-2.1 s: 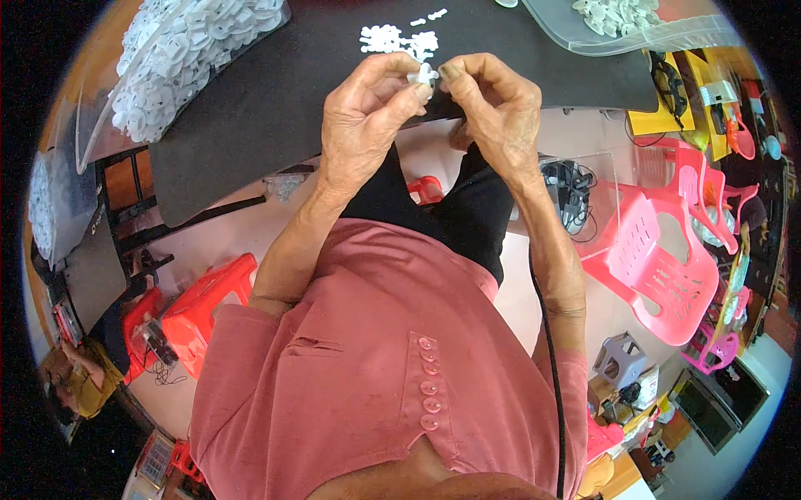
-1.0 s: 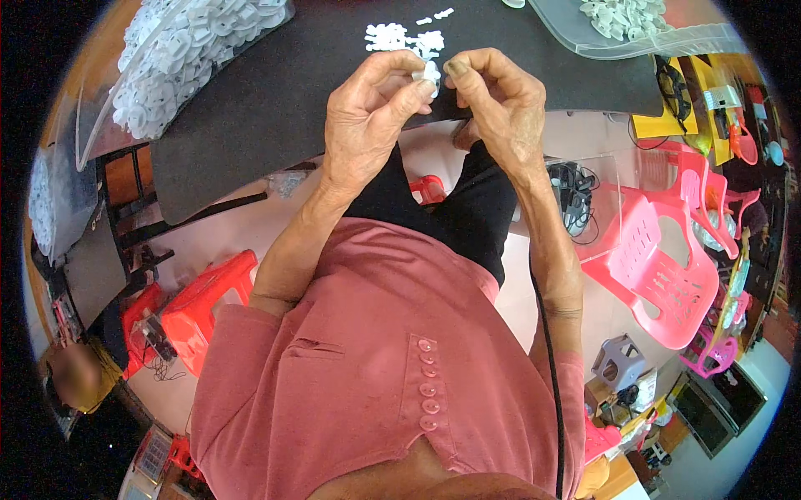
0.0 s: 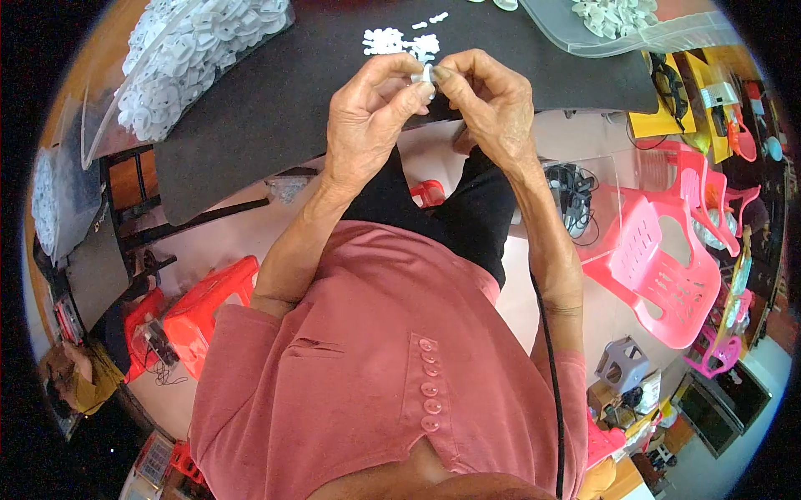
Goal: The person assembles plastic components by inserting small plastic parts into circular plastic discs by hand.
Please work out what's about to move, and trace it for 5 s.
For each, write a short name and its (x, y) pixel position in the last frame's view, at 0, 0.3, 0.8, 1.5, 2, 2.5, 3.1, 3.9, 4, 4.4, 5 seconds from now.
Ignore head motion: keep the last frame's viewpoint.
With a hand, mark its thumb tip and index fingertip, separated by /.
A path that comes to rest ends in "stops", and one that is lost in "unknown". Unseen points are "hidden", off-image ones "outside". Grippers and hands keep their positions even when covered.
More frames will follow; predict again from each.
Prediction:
white plastic disc: hidden outside outside (479, 5) (456, 54) (471, 63) (440, 72) (437, 84) (433, 87) (421, 81) (424, 83)
small white plastic pin: (434, 19) (434, 19) (434, 19) (434, 19) (434, 19) (434, 19) (434, 19) (434, 19) (434, 19) (434, 19) (451, 37)
small white plastic pin: (443, 15) (443, 15) (443, 15) (443, 15) (443, 15) (443, 15) (443, 15) (443, 15) (443, 15) (450, 23) (460, 36)
left hand: (425, 91)/(422, 68) (398, 82)/(392, 54) (232, 13)/outside (403, 94)/(410, 74) (436, 80)/(439, 61) (421, 86)/(420, 66) (437, 83)/(437, 56) (408, 75)/(428, 63) (405, 77)/(426, 65) (389, 77)/(412, 62) (393, 79)/(416, 63)
right hand: (445, 73)/(442, 76) (459, 71)/(454, 79) (483, 38)/(480, 33) (481, 13)/(487, 8) (473, 31)/(473, 17) (470, 67)/(470, 56) (455, 73)/(448, 66) (452, 73)/(442, 64) (449, 74)/(440, 64) (462, 33)/(451, 21) (476, 58)/(467, 44)

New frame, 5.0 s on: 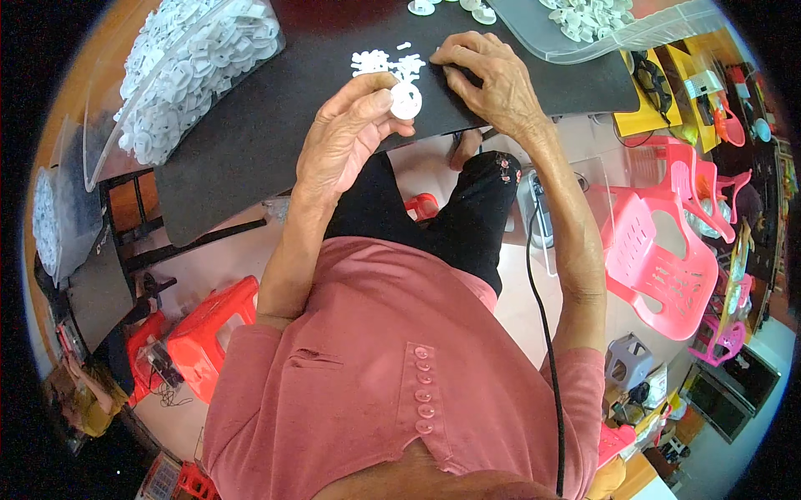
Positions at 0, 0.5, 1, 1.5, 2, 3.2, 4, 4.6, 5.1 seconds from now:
small white plastic pin: (430, 55) (442, 68) (443, 67) (452, 83) (452, 109) (447, 122) (423, 99) (419, 104) (417, 103)
right hand: (454, 71)/(445, 58) (465, 67)/(451, 53) (462, 71)/(446, 58) (468, 106)/(464, 81) (461, 139)/(459, 118) (456, 138)/(456, 126) (434, 107)/(429, 101) (432, 112)/(428, 104) (427, 110)/(424, 104)

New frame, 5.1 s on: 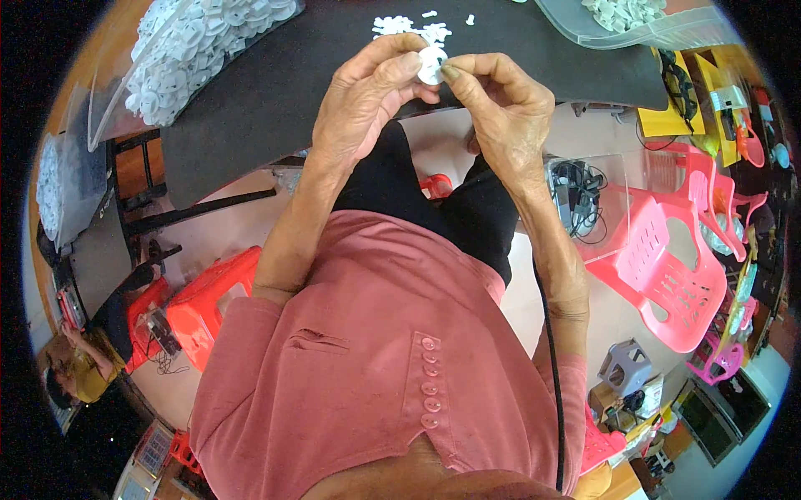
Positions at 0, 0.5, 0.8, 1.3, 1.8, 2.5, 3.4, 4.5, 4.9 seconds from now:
left hand: (404, 62)/(426, 49) (419, 75)/(428, 48) (424, 79)/(422, 45) (431, 91)/(426, 51) (433, 91)/(426, 50) (442, 99)/(441, 61) (420, 55)/(436, 49) stops

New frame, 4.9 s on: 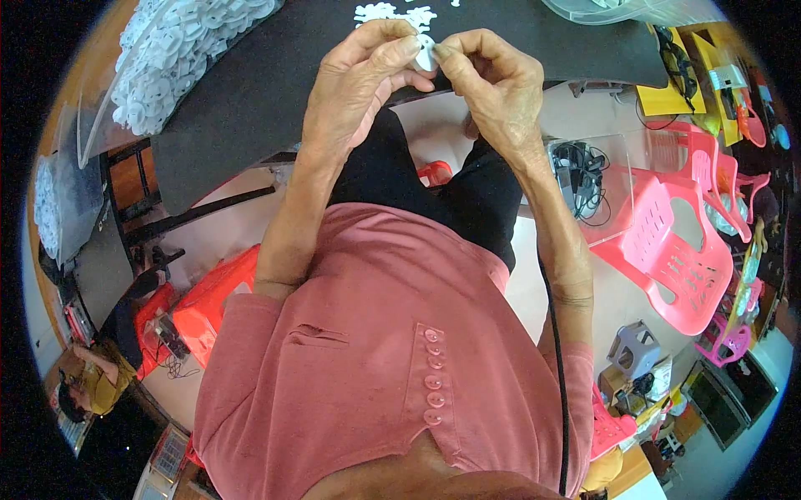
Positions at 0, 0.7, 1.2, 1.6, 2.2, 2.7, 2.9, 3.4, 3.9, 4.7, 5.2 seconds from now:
white plastic disc: (424, 52) (421, 52) (418, 52) outside hidden hidden hidden hidden hidden hidden hidden
white plastic disc: hidden hidden outside outside outside outside outside (418, 27) (438, 45) (440, 43) (421, 41)
small white plastic pin: (456, 2) (456, 2) (456, 2) (456, 2) (456, 2) (456, 2) (456, 2) (456, 2) (456, 2) (456, 2) (460, 19)
left hand: (402, 45)/(418, 33) (399, 43)/(416, 34) (395, 42)/(407, 25) (328, 42)/(360, 33) (367, 53)/(387, 44) (378, 55)/(392, 49) (377, 50)/(390, 41) (405, 31)/(415, 18) (445, 55)/(441, 27) (426, 46)/(431, 31) (406, 47)/(411, 30)
right hand: (442, 55)/(442, 57) (442, 52)/(437, 57) (401, 76)/(402, 35) outside outside outside outside (430, 21)/(430, 15) (463, 36)/(451, 20) (457, 39)/(451, 30) (464, 32)/(463, 17)

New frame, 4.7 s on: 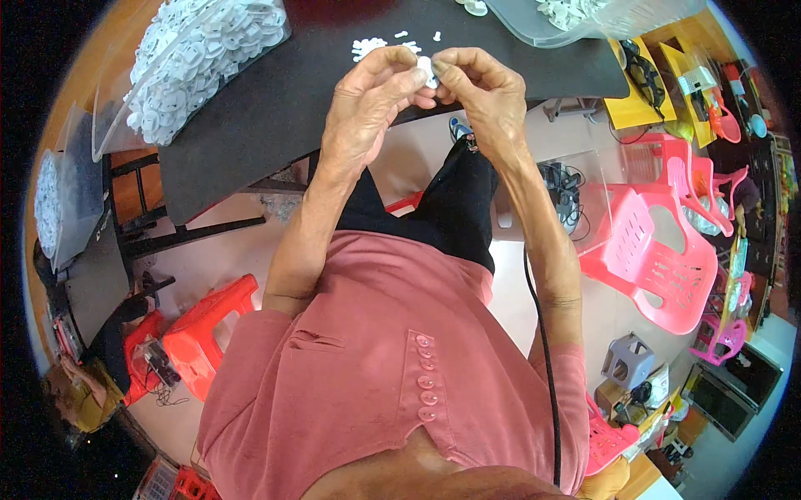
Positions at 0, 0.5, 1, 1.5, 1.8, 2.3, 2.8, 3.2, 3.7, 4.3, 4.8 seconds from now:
small white plastic pin: (437, 36) (441, 51) (446, 67) (447, 101) (450, 84) (431, 75) (429, 78) hidden hidden hidden hidden
left hand: (414, 75)/(418, 62) (398, 76)/(402, 62) (399, 79)/(405, 64) (398, 80)/(404, 65) (407, 87)/(411, 71) (411, 91)/(413, 69) (421, 95)/(418, 70) (418, 94)/(416, 71) stops
right hand: (439, 69)/(435, 62) (445, 63)/(444, 50) (450, 116)/(454, 76) (458, 115)/(458, 104) (458, 85)/(457, 82) (434, 78)/(433, 75) (437, 79)/(436, 77) (432, 77)/(429, 77) (433, 75)/(431, 82) (440, 70)/(434, 80) (432, 76)/(430, 87)

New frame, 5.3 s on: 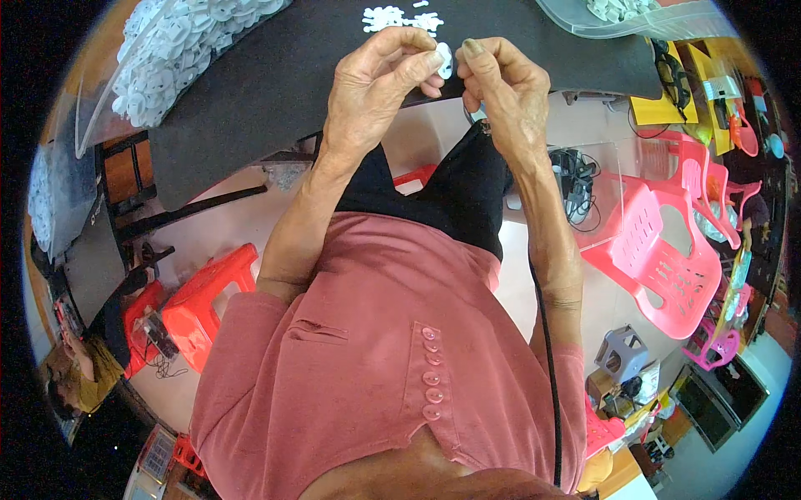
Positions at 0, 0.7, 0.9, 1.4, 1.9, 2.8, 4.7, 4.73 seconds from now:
white plastic disc: (443, 60) (439, 57) outside hidden hidden hidden hidden hidden
white plastic disc: outside outside outside outside outside (452, 27) (408, 66) (410, 66)
small white plastic pin: (421, 4) (421, 4) (421, 4) (421, 4) (421, 4) hidden (459, 35) (460, 41)
left hand: (433, 62)/(438, 48) (432, 57)/(437, 43) outside outside (366, 70)/(369, 50) (453, 41)/(448, 11) (390, 70)/(408, 52) (389, 70)/(407, 52)
right hand: (470, 47)/(460, 64) (478, 45)/(465, 59) (484, 46)/(466, 61) (486, 4)/outside outside (479, 13)/(463, 13) (481, 46)/(473, 32) (483, 55)/(476, 42)

